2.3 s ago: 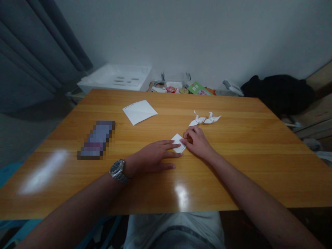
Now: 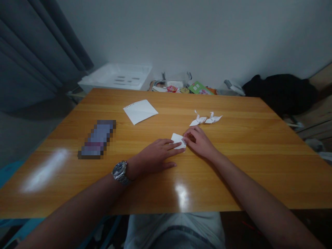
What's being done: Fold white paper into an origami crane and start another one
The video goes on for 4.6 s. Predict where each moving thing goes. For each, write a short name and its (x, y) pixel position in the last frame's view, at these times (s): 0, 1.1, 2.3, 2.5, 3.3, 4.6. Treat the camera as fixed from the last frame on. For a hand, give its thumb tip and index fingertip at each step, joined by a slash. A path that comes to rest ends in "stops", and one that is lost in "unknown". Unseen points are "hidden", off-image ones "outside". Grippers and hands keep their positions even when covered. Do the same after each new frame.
left hand: (176, 166)/(185, 151) (174, 152)/(176, 144) (176, 150)/(174, 148) (176, 149)/(174, 145) (175, 144)/(175, 143) (179, 161)/(182, 146)
right hand: (185, 138)/(185, 138) (183, 144)/(178, 140) (179, 150)/(178, 149) (179, 150)/(177, 149) (181, 146)/(178, 145) (189, 141)/(182, 138)

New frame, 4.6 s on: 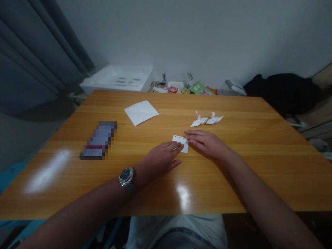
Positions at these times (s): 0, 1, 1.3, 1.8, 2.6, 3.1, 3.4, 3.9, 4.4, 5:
left hand: (181, 162)/(183, 147) (178, 155)/(183, 147) (179, 154)/(182, 147) (179, 154)/(182, 148) (176, 151)/(181, 145) (175, 152)/(181, 145) (176, 152)/(181, 145) (177, 155)/(179, 146) (175, 153)/(179, 146) (179, 159)/(181, 145)
right hand: (191, 142)/(184, 139) (191, 144)/(186, 142) (191, 144)/(185, 143) (193, 143)/(185, 140) (189, 148)/(181, 140) (188, 150)/(180, 139) (186, 149)/(180, 139) (188, 147)/(180, 138) stops

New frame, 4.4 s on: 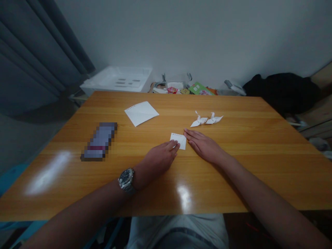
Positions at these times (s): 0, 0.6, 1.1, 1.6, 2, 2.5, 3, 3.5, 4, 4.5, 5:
left hand: (175, 153)/(179, 146) (180, 160)/(181, 146) (178, 157)/(180, 146) (175, 152)/(178, 145) (175, 152)/(178, 145) (179, 156)/(181, 146) stops
right hand: (190, 142)/(183, 134) (189, 145)/(181, 136) (188, 148)/(180, 139) (188, 154)/(181, 140) (188, 155)/(180, 140) (187, 156)/(180, 141) (188, 157)/(180, 142) (188, 158)/(180, 143) (189, 155)/(180, 144) (189, 148)/(181, 140) (189, 148)/(181, 141)

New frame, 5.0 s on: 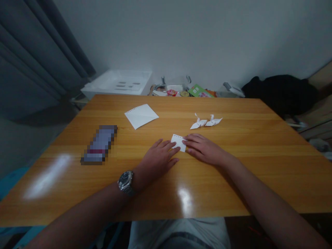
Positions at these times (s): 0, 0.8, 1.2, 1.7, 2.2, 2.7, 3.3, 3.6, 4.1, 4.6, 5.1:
left hand: (177, 159)/(180, 149) (175, 153)/(177, 143) (174, 154)/(177, 143) (175, 155)/(177, 143) (173, 152)/(175, 143) (174, 151)/(176, 145) (175, 152)/(180, 145) (175, 148)/(177, 145) (174, 147)/(176, 134) (176, 150)/(179, 145) (179, 160)/(183, 150)
right hand: (188, 151)/(181, 144) (186, 162)/(178, 151) (188, 151)/(181, 144) (187, 151)/(180, 145) (187, 152)/(179, 146) (185, 154)/(179, 146) (184, 152)/(180, 150) (185, 148)/(183, 143) (187, 144)/(185, 143) stops

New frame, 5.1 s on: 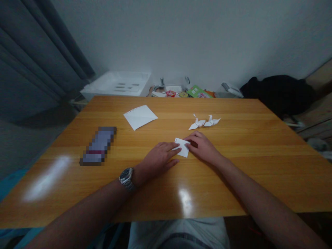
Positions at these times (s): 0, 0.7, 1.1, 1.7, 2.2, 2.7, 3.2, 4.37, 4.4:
left hand: (178, 161)/(181, 150) (176, 156)/(177, 148) (175, 152)/(175, 149) (178, 162)/(179, 155) (180, 167)/(183, 158) (181, 168)/(182, 161) (181, 168)/(183, 162) (180, 168)/(186, 158) (180, 168)/(186, 159)
right hand: (186, 144)/(183, 141) (186, 151)/(180, 148) (185, 151)/(180, 147) (187, 148)/(183, 148) (188, 146)/(187, 148) (187, 145)/(185, 147) (185, 144)/(186, 145) stops

